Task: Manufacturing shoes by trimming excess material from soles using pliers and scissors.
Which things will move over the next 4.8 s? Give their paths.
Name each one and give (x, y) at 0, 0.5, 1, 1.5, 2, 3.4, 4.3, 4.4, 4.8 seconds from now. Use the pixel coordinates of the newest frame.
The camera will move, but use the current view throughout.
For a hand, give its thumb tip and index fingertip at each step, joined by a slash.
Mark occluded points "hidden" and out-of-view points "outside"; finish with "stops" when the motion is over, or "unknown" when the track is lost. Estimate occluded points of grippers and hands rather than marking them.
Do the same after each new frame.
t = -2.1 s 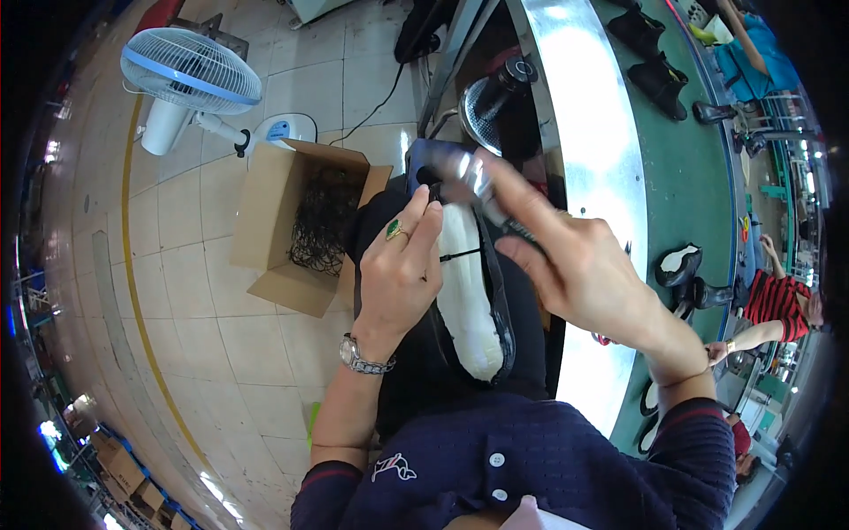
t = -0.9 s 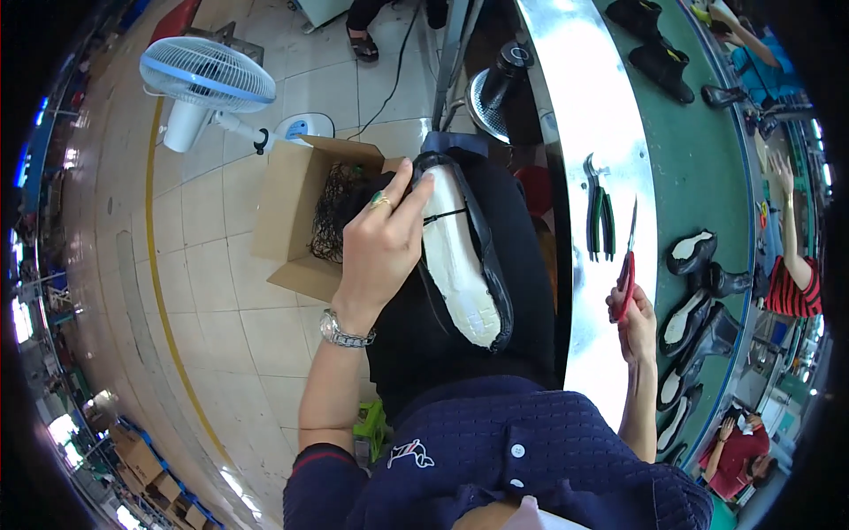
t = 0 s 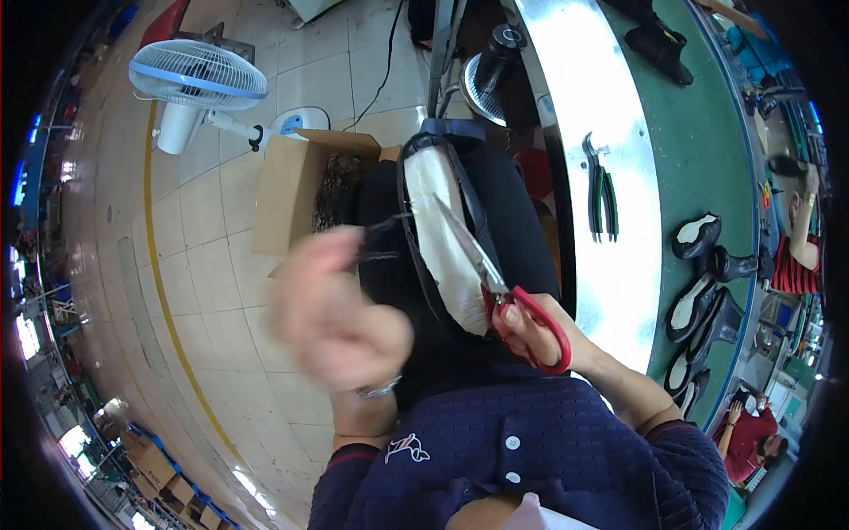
black ankle boot with white insole: (447, 236) (447, 236) (487, 141) (489, 146) (496, 155) (488, 149) (493, 149) stops
green-handled lasting pliers: (600, 187) (600, 187) (597, 167) (578, 135) (556, 149) (552, 99) (543, 167) (548, 119) (513, 126)
red-handled scissors: (501, 291) (635, 265) (631, 273) stops
left hand: (315, 255)/(317, 228) (389, 233)/(372, 190) (511, 115)/(501, 95) (509, 125)/(483, 108) (503, 187)/(500, 121) (500, 168)/(503, 131) (485, 189)/(477, 130) (482, 184)/(476, 131) (484, 177)/(485, 143)
right hand: (500, 308)/(509, 338) (632, 284)/(646, 275) (586, 180)/(599, 162) (576, 164)/(555, 114) (564, 195)/(556, 138) (564, 144)/(552, 77) (569, 203)/(546, 150) (569, 178)/(543, 116) (532, 170)/(513, 101)

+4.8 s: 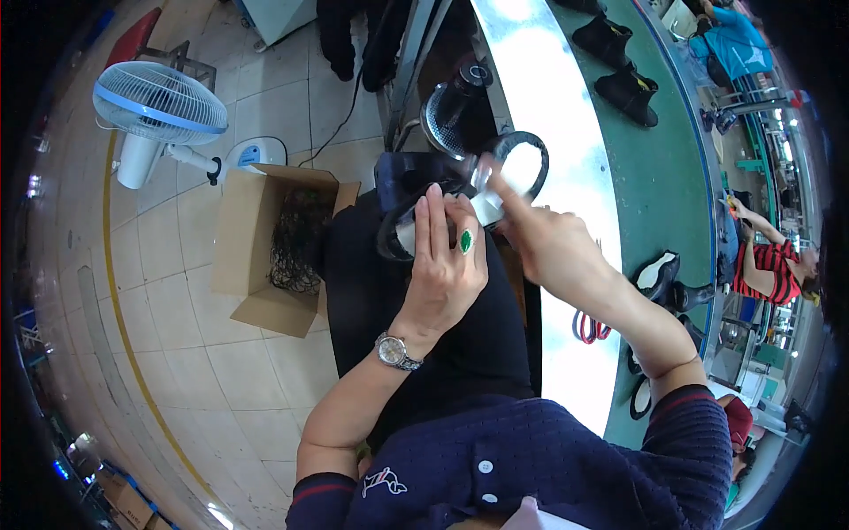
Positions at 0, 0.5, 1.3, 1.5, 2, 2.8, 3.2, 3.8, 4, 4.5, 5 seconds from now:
black ankle boot with white insole: (467, 199) (458, 207) (445, 284) (384, 295) (417, 294) (412, 301) (416, 298) (416, 295) (409, 297) (418, 295) (417, 288)
green-handled lasting pliers: (494, 192) (487, 187) (526, 270) (465, 312) (434, 326) (391, 265) (400, 273) (404, 311) (441, 325) (436, 343) (393, 363)
left hand: (456, 232)/(457, 199) (435, 255)/(415, 189) (437, 321)/(360, 231) (354, 305)/(338, 288) (399, 330)/(378, 299) (401, 293)/(389, 249) (405, 297)/(390, 249) (417, 327)/(389, 255) (370, 320)/(385, 269) (389, 320)/(389, 270) (414, 340)/(384, 276)
right hand: (505, 227)/(490, 159) (493, 231)/(486, 159) (525, 295)/(517, 243) (475, 341)/(455, 282) (471, 349)/(416, 308) (431, 278)/(367, 234) (427, 284)/(365, 241) (446, 314)/(378, 282) (490, 325)/(422, 306) (483, 312)/(415, 336) (457, 326)/(365, 331)

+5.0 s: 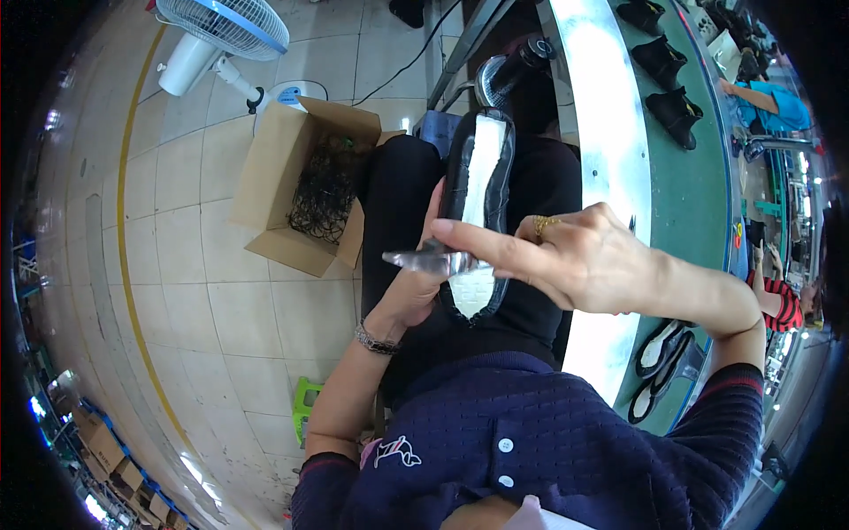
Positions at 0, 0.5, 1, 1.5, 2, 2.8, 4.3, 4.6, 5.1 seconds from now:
black ankle boot with white insole: (478, 212) (476, 213) (476, 211) (472, 204) (478, 219) (502, 245) (532, 282) (528, 219) (678, 217)
green-handled lasting pliers: (464, 261) (468, 253) (475, 266) (471, 311) (529, 153) (561, 298) (613, 250) (621, 252) (621, 252)
left hand: (470, 260)/(441, 200) (458, 263)/(442, 215) (489, 311)/(432, 202) (484, 327)/(436, 218) (498, 227)/(477, 186) (528, 211)/(509, 184) (504, 178)/(538, 240) (542, 116)/(599, 162) (513, 135)/(535, 154)
right hand: (530, 238)/(451, 213) (527, 262)/(453, 227) (516, 287)/(453, 277) (519, 296)/(449, 280) (538, 192)/(519, 132) (550, 282)/(537, 310) (606, 255)/(618, 225) (572, 297)/(573, 239) (671, 233)/(674, 239)

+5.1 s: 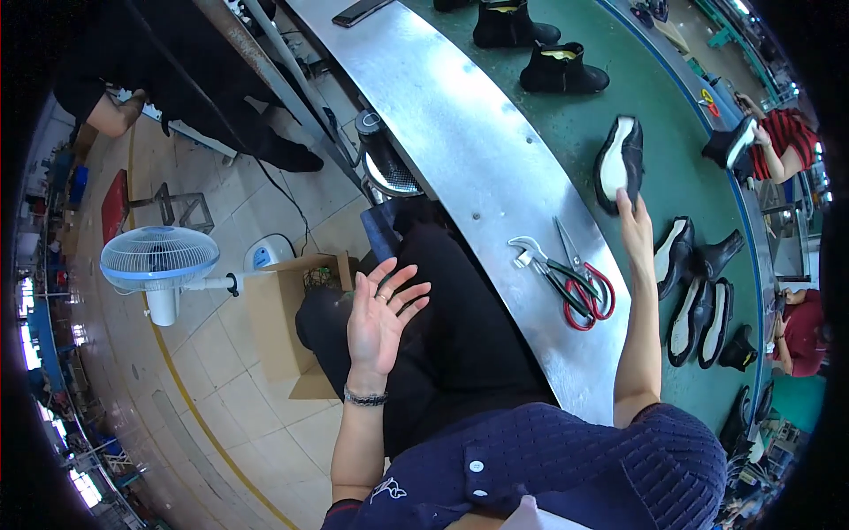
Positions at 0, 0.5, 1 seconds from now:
black ankle boot with white insole: (620, 163) (647, 159) hidden
black ankle boot: (562, 72) (562, 79) (463, 276)
left hand: (356, 275)/(397, 262) (382, 294)/(407, 284) (458, 343)/(407, 248)
right hand: (616, 195)/(628, 192) (542, 59)/(551, 64) (474, 168)/(498, 195)

